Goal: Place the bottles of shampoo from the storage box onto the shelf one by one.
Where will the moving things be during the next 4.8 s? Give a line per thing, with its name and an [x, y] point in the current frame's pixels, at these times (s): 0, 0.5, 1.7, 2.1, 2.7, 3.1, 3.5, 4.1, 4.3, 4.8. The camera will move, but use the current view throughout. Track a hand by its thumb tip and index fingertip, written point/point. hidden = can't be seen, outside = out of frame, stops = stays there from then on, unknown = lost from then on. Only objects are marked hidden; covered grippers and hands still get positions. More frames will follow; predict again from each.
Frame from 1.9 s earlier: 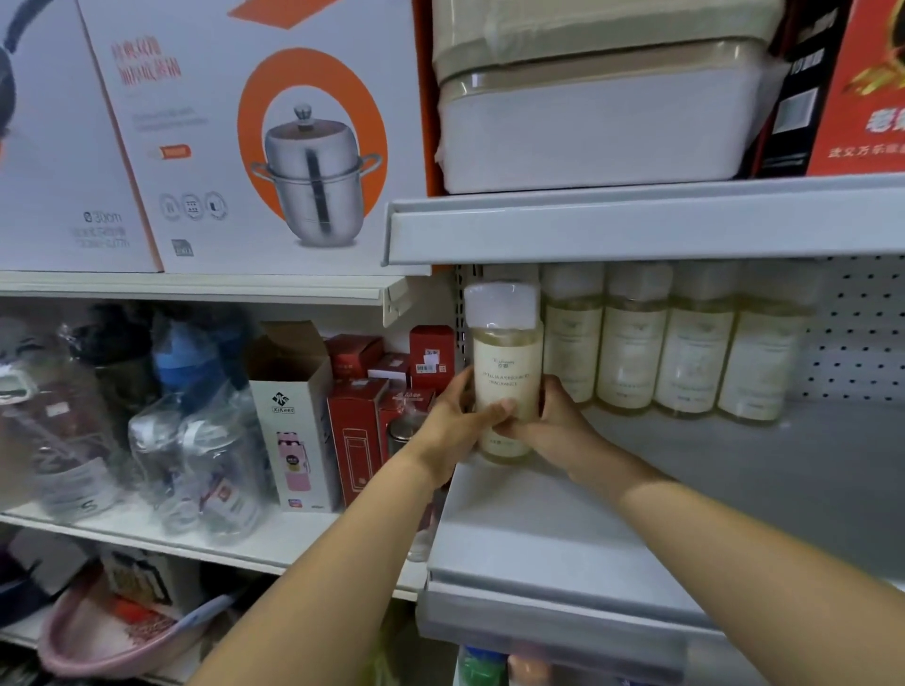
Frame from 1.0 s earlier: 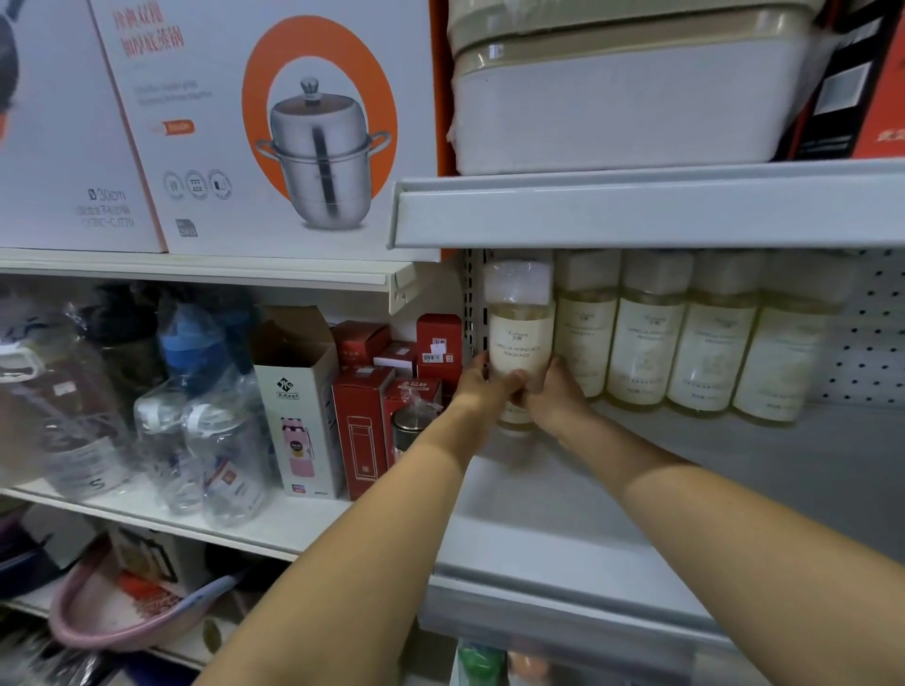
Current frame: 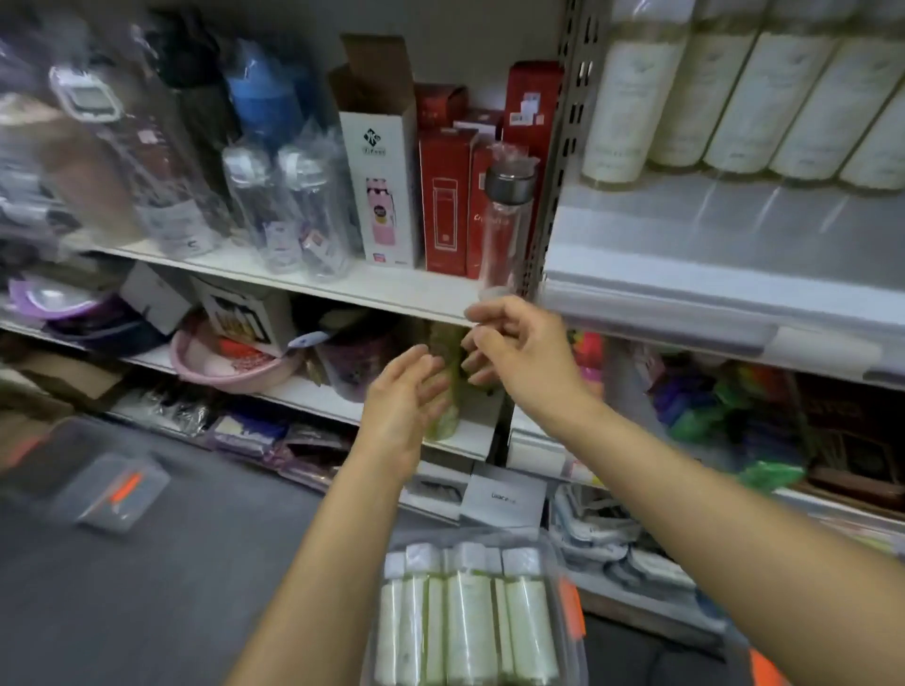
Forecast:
pale yellow shampoo bottle with white cap: [471, 615] [471, 615] [481, 618] [467, 585] [442, 470] [440, 368] [557, 244] [742, 138] [748, 126] [736, 102]
left hand: [429, 362]/[427, 351] [425, 549]/[431, 548] [473, 599]/[473, 613] [454, 554]/[456, 577] [418, 430]/[435, 461] [420, 308]/[438, 353] [543, 172]/[524, 229] [741, 100]/[702, 115] [743, 112]/[713, 106] [671, 134]/[657, 107]
right hand: [483, 337]/[468, 322] [474, 547]/[468, 538] [488, 591]/[490, 589] [480, 557]/[471, 551] [453, 433]/[447, 424] [452, 335]/[453, 315] [524, 235]/[562, 197] [692, 167]/[738, 119] [699, 142]/[742, 102] [684, 153]/[740, 94]

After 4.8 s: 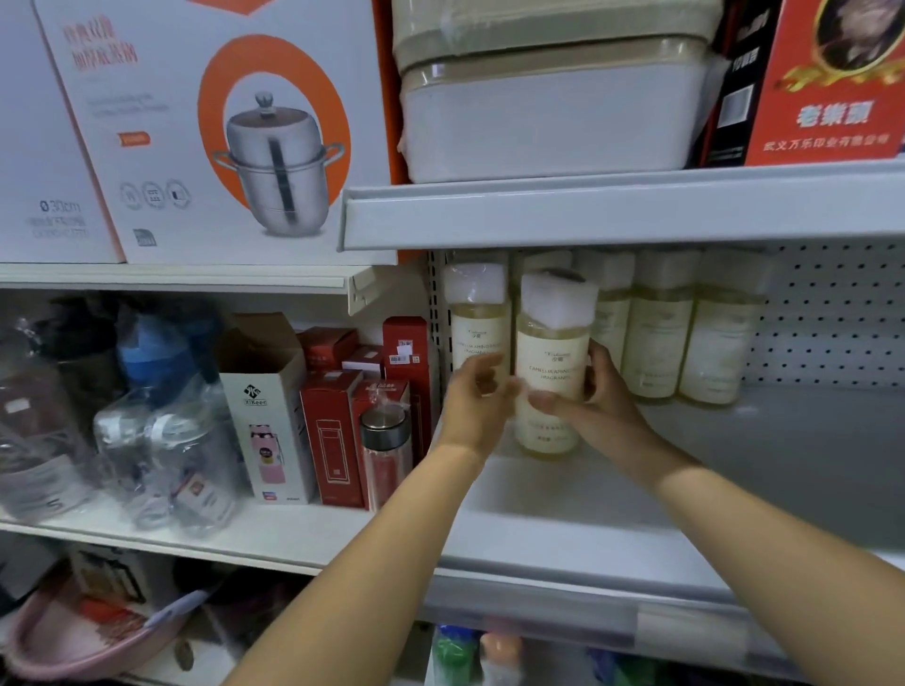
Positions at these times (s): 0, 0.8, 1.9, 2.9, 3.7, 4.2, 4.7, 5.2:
pale yellow shampoo bottle with white cap: [552, 364] [543, 342] stops
pale yellow shampoo bottle with white cap: outside outside outside outside outside outside outside [253, 665]
left hand: [515, 380]/[501, 354] [506, 368]/[466, 341] [264, 626]/[272, 609] outside outside outside outside [259, 512]/[334, 556]
right hand: [528, 398]/[568, 340] [519, 369]/[565, 325] [305, 598]/[283, 583] outside outside outside outside outside/[274, 644]

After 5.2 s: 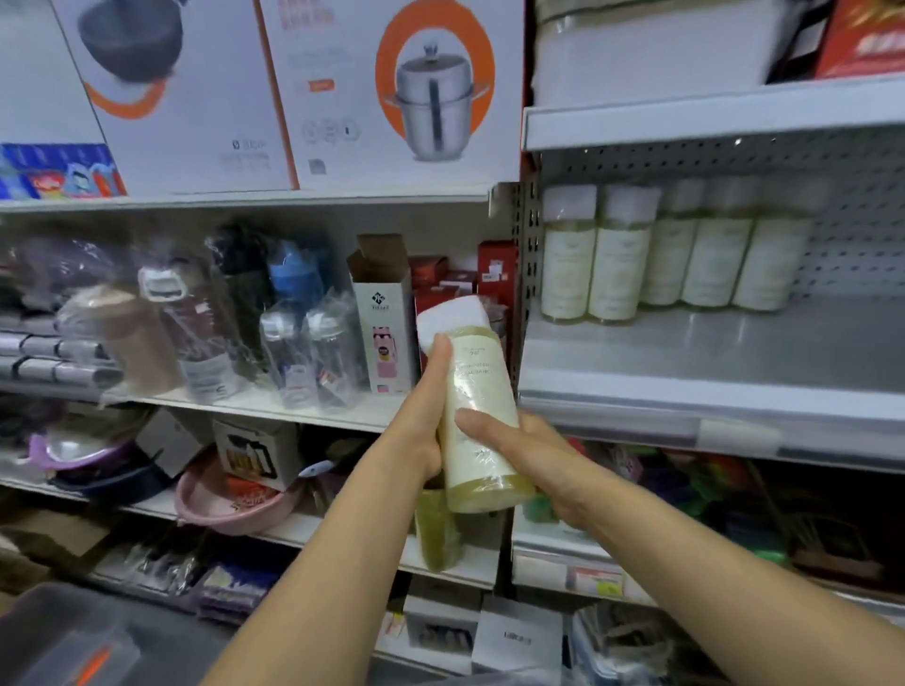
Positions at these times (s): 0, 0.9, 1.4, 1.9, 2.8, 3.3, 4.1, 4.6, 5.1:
pale yellow shampoo bottle with white cap: [474, 405] [723, 287] [695, 259] [678, 252] [675, 265] stops
left hand: [449, 338]/[489, 378] [719, 302]/[708, 275] [703, 286]/[678, 285] [698, 285]/[665, 283] [549, 355]/[549, 354] [457, 562]/[465, 563] outside outside outside
right hand: [456, 420]/[464, 417] [705, 338]/[714, 296] [676, 305]/[703, 279] [663, 297]/[690, 275] [603, 334]/[599, 309] [513, 597]/[504, 590] outside outside outside

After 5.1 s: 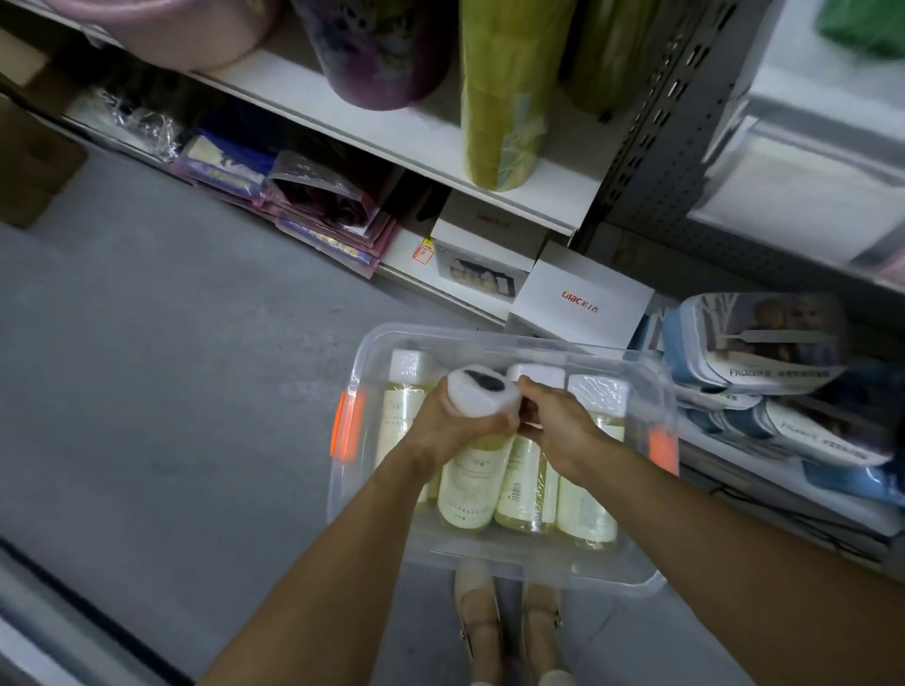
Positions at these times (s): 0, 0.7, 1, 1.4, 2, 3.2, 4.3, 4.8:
pale yellow shampoo bottle with white cap: [477, 450] [528, 440] hidden hidden hidden hidden hidden hidden
left hand: [514, 428]/[500, 387] [512, 159]/[445, 272] unknown
right hand: [519, 381]/[502, 390] [602, 346]/[519, 420] unknown

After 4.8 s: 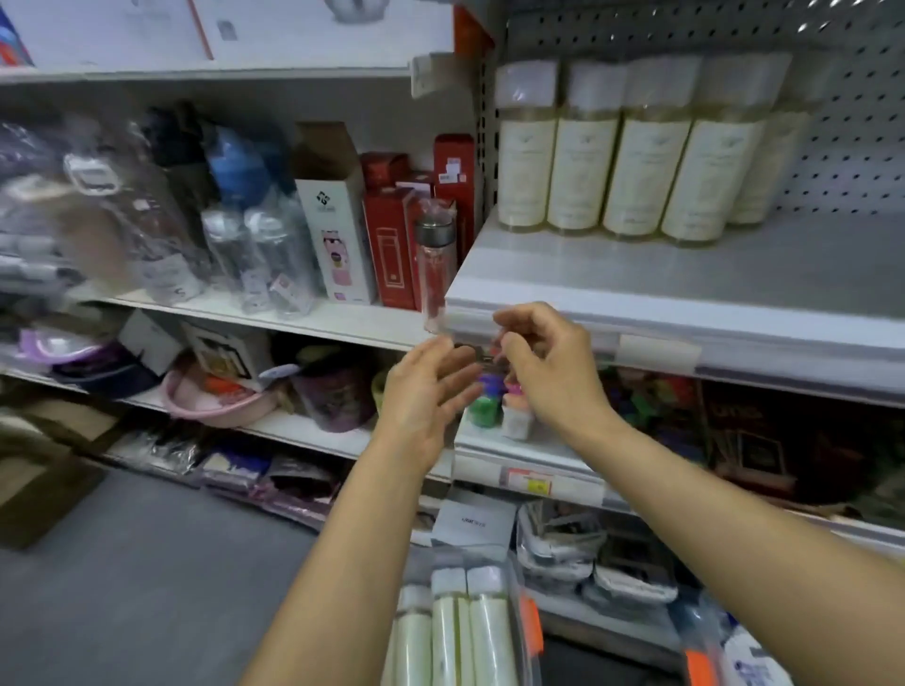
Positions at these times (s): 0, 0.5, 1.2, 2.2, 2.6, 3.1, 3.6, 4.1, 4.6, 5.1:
pale yellow shampoo bottle with white cap: [451, 631] [451, 631] [451, 631] [408, 628] [398, 587] [402, 532] [460, 434] [729, 287] [835, 203] [824, 167]
left hand: [452, 340]/[459, 339] [402, 530]/[413, 535] [425, 633]/[432, 635] [402, 587]/[413, 623] [383, 541]/[417, 574] [386, 467]/[412, 503] [433, 345]/[460, 392] [705, 176]/[687, 249] [854, 139]/[774, 171] [815, 201]/[763, 190]
right hand: [509, 337]/[494, 319] [463, 542]/[456, 533] [453, 619]/[458, 632] [432, 601]/[420, 611] [421, 569]/[410, 577] [432, 501]/[417, 514] [448, 411]/[456, 400] [698, 258]/[692, 259] [800, 224]/[829, 181] [779, 205]/[820, 172]

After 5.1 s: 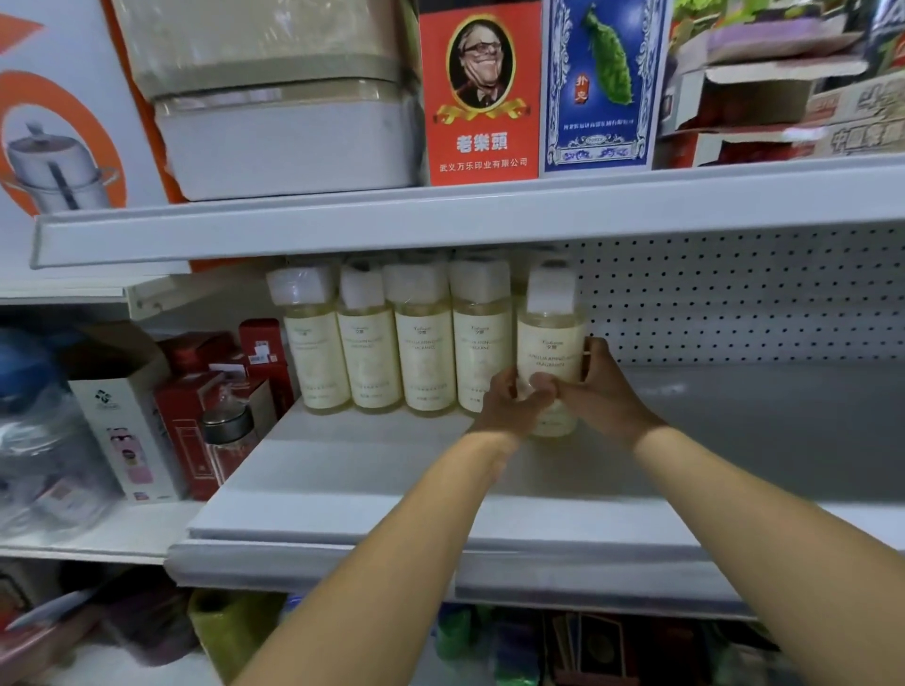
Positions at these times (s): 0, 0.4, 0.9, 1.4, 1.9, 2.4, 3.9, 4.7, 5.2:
pale yellow shampoo bottle with white cap: [550, 352] [546, 338] stops
left hand: [553, 380]/[523, 364] [552, 378]/[521, 361] [536, 384]/[517, 380] [439, 412]/[444, 412] [226, 544]/[251, 537] outside outside outside outside/[66, 679]
right hand: [530, 383]/[563, 348] [528, 364]/[561, 331] [525, 362]/[557, 334] [512, 390]/[542, 366] [298, 522]/[289, 500] outside outside outside outside

